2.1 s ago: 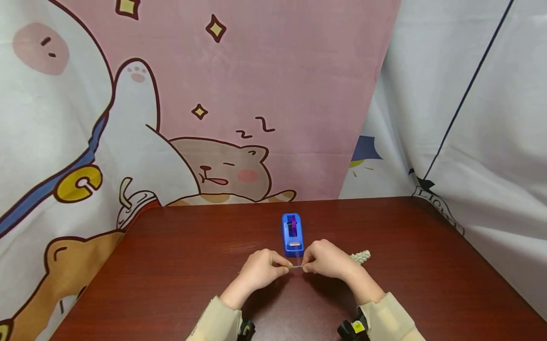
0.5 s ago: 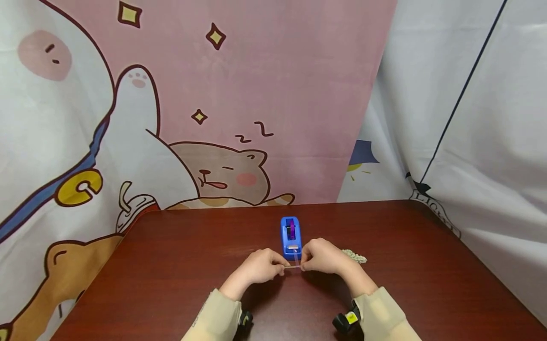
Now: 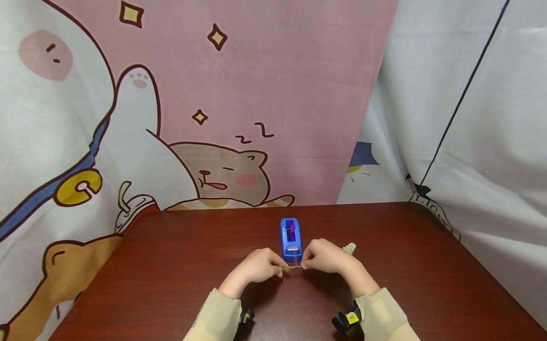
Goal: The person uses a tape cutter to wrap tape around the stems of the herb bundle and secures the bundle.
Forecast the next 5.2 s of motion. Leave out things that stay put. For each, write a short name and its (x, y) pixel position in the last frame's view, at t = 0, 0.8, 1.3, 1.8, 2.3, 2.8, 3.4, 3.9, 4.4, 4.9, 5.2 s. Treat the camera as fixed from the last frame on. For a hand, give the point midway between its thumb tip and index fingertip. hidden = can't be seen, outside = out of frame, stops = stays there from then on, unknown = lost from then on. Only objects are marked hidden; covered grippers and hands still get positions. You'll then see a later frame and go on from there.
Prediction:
left hand: (291, 273) (290, 269) (290, 269) (290, 268) (291, 264) (288, 266) (289, 262) (288, 261) (289, 262) (285, 258) (282, 245)

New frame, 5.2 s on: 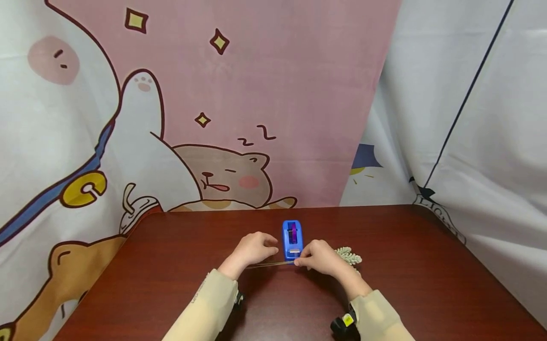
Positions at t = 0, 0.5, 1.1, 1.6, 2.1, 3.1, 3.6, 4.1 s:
left hand: (284, 247) (291, 227) (293, 227) (293, 227) (293, 227) (287, 231) (290, 255) (288, 261)

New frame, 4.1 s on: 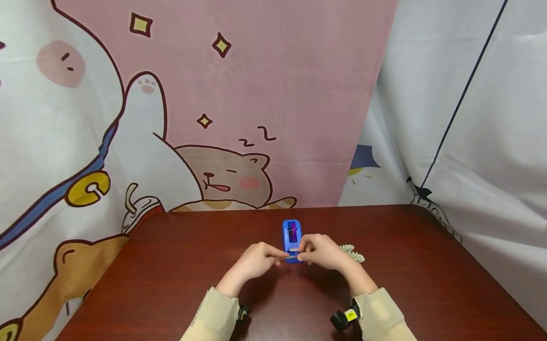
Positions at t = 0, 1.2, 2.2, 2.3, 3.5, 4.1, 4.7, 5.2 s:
herb bundle with pale green tips and brown stems: (304, 257) (302, 256) (301, 252) (301, 252) (301, 252) (302, 251) (306, 260) (310, 278)
left hand: (288, 259) (285, 258) (285, 253) (285, 253) (285, 254) (285, 252) (276, 267) (275, 283)
right hand: (305, 256) (300, 258) (298, 253) (298, 253) (298, 252) (300, 253) (310, 263) (313, 281)

